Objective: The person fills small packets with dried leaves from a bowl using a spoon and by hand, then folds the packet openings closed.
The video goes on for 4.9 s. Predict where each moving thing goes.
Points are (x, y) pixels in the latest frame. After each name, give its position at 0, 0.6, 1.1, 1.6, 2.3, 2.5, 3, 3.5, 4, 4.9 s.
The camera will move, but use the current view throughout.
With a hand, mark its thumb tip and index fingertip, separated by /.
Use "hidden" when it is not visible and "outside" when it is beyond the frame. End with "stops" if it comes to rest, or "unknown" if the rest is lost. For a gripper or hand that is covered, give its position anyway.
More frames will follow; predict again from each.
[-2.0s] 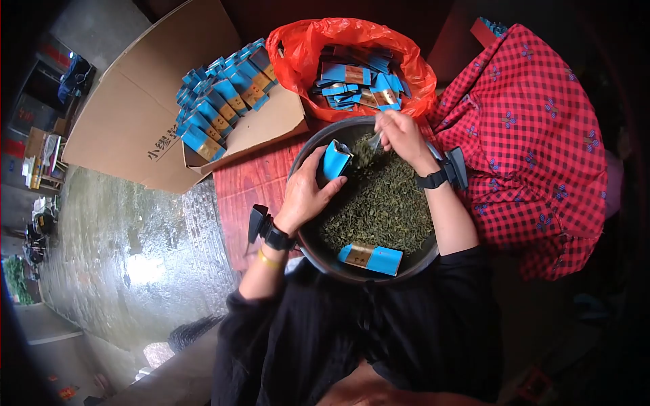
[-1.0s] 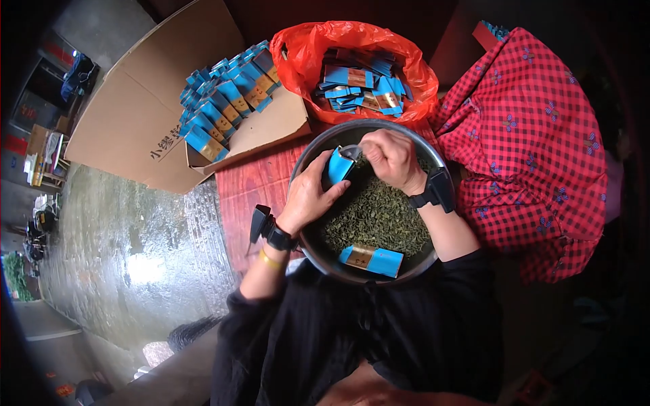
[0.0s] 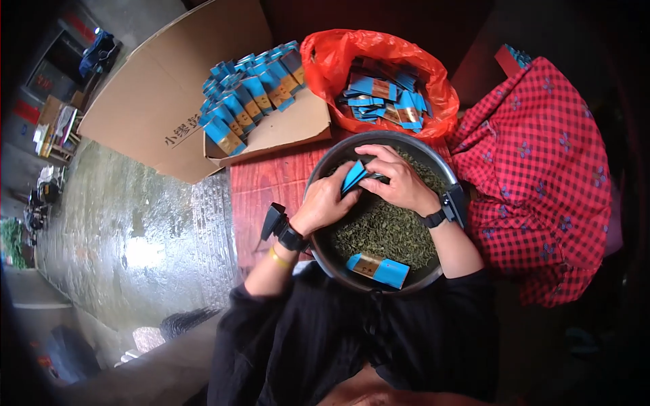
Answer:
blue and gold tea packet: (353, 177) (357, 185) (357, 179) (368, 176) (358, 179) (362, 164) (261, 119) (217, 130) (211, 130) hidden
left hand: (358, 192)/(351, 160) (363, 198)/(356, 176) (363, 189)/(354, 178) (355, 183)/(349, 179) (345, 181)/(339, 187) (345, 178)/(340, 162) (251, 129)/(247, 127) (227, 129)/(224, 130) (225, 132)/(223, 134) (379, 283)/(401, 260)
right hand: (365, 185)/(369, 174) (364, 196)/(359, 186) (369, 190)/(358, 173) (372, 176)/(377, 166) (371, 182)/(375, 176) (377, 162)/(377, 157) (379, 159)/(377, 137) (377, 161)/(374, 144) (373, 164)/(368, 150) (381, 183)/(380, 179)

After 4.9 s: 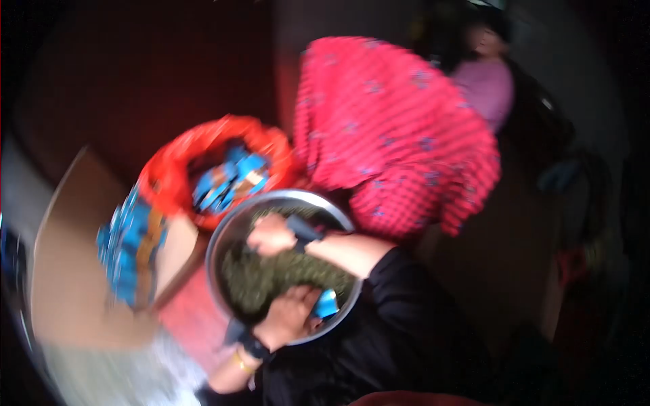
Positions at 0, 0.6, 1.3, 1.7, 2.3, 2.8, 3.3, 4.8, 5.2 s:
blue and gold tea packet: (321, 306) (286, 291) (247, 273) (244, 275) (251, 266) (254, 267) (252, 271) (231, 264) (232, 266)
left hand: (318, 321)/(317, 292) (278, 293)/(277, 292) (230, 268)/(234, 264) (229, 267)/(236, 265) (264, 277)/(237, 251) (260, 276)/(242, 253) (261, 275)/(244, 255) (247, 268)/(228, 256) (248, 268)/(228, 256)
right hand: (263, 248)/(261, 245) (262, 248)/(260, 246) (239, 252)/(241, 259) (237, 249)/(236, 262) (245, 259)/(250, 264) (254, 261)/(259, 262) (253, 262)/(261, 257) (251, 225)/(252, 222) (240, 231)/(247, 235)

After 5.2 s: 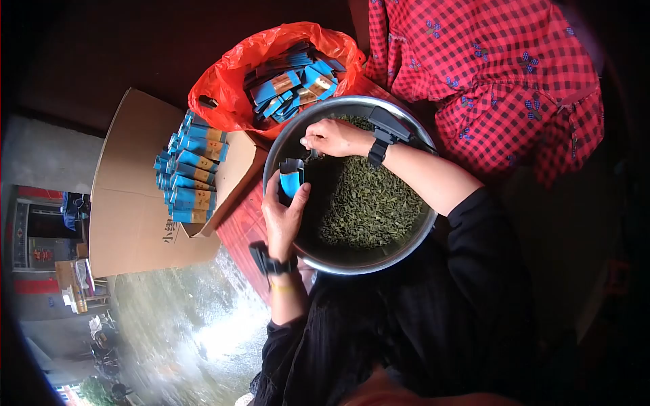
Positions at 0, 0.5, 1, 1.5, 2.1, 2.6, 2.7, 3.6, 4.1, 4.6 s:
small metal spoon: (312, 154) (307, 132) (301, 130) (314, 153) (316, 149) (318, 146) (318, 145) (315, 141) stops
right hand: (302, 142)/(311, 147) (300, 109)/(307, 121) (303, 114)/(312, 111) (301, 136)/(315, 144) (294, 160)/(299, 151) (308, 131)/(319, 129) (311, 159)/(320, 158) (291, 194)/(297, 182) (303, 119)/(314, 119) (303, 110)/(311, 127)

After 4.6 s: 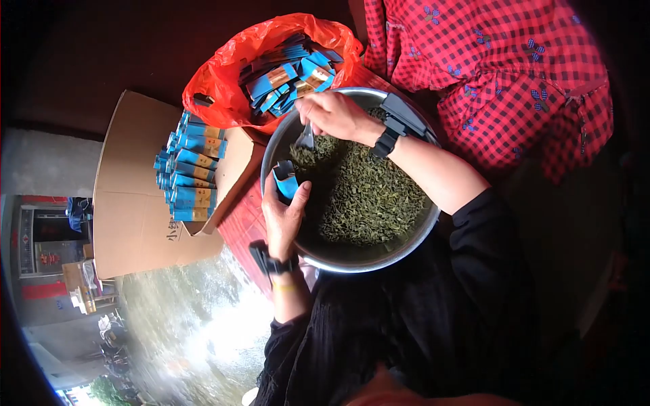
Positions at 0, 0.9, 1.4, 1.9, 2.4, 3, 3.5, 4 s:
blue and gold tea packet: (286, 183) (290, 180) (285, 184) (291, 185) (293, 179) (299, 171) (305, 175) (301, 186)
left hand: (308, 182)/(289, 168) (311, 184)/(279, 160) (307, 186)/(273, 159) (311, 187)/(299, 175) (287, 186)/(295, 181) (289, 178)/(285, 174) (297, 182)/(294, 177) (286, 183)/(289, 182)
right hand: (298, 104)/(307, 121) (294, 114)/(302, 112) (300, 179)/(297, 170) (305, 190)/(306, 174) (299, 190)/(289, 174) (305, 171)/(290, 154) (315, 173)/(305, 166) (308, 185)/(297, 174)

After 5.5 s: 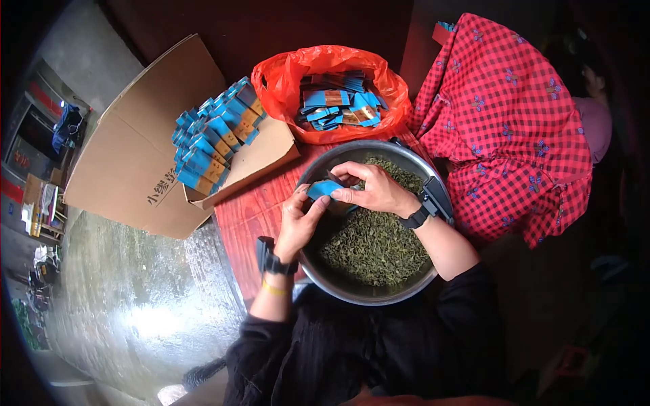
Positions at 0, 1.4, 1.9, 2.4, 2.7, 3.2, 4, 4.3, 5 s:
blue and gold tea packet: (327, 193) (192, 177) hidden hidden hidden hidden hidden hidden hidden
bunch of flat blue packets: hidden hidden hidden (330, 110) (327, 118) (335, 108) (314, 117) (355, 197) (368, 238)
left hand: (327, 198)/(327, 192) (180, 177)/(183, 180) (206, 154)/(198, 145) (329, 132)/(333, 90) (325, 110)/(330, 93) (324, 106)/(325, 96) (302, 139)/(293, 135) (338, 216)/(339, 201) (362, 238)/(361, 223)
right hand: (336, 194)/(335, 177) (336, 184)/(334, 179) (359, 138)/(359, 140) (362, 175)/(360, 171) (363, 174)/(360, 172) (363, 177)/(360, 175) (368, 144)/(365, 145) (390, 128)/(360, 137) (371, 217)/(349, 182)

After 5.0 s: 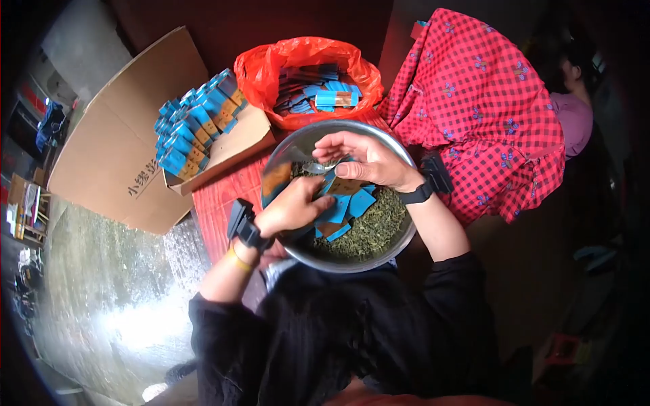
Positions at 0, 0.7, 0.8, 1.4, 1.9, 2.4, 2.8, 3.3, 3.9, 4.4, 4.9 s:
bunch of flat blue packets: (340, 203) (330, 210) (328, 206) (320, 216) (327, 208) (326, 208) (332, 208) (335, 211) (332, 219) (335, 224) (336, 229)
blue and gold tea packet: (276, 179) (243, 179) (243, 179) (261, 168) (326, 169) (328, 173) (334, 191) hidden hidden hidden hidden
left hand: (334, 203)/(333, 191) (329, 184)/(317, 166) (300, 164)/(293, 153) (258, 177)/(252, 172) (301, 181)/(309, 172) (294, 171)/(302, 165) (321, 190)/(325, 179) (318, 197)/(319, 189) (316, 196)/(318, 177) (318, 225)/(318, 223) (316, 215)/(318, 215)
right hand: (339, 171)/(319, 145) (332, 201)/(322, 169) (332, 196)/(324, 166) (334, 213)/(332, 202) (348, 157)/(342, 136) (347, 168)/(339, 143) (355, 151)/(350, 135) (355, 171)/(347, 157) (355, 192)/(354, 187) (339, 187)/(340, 178) (337, 200)/(341, 195)

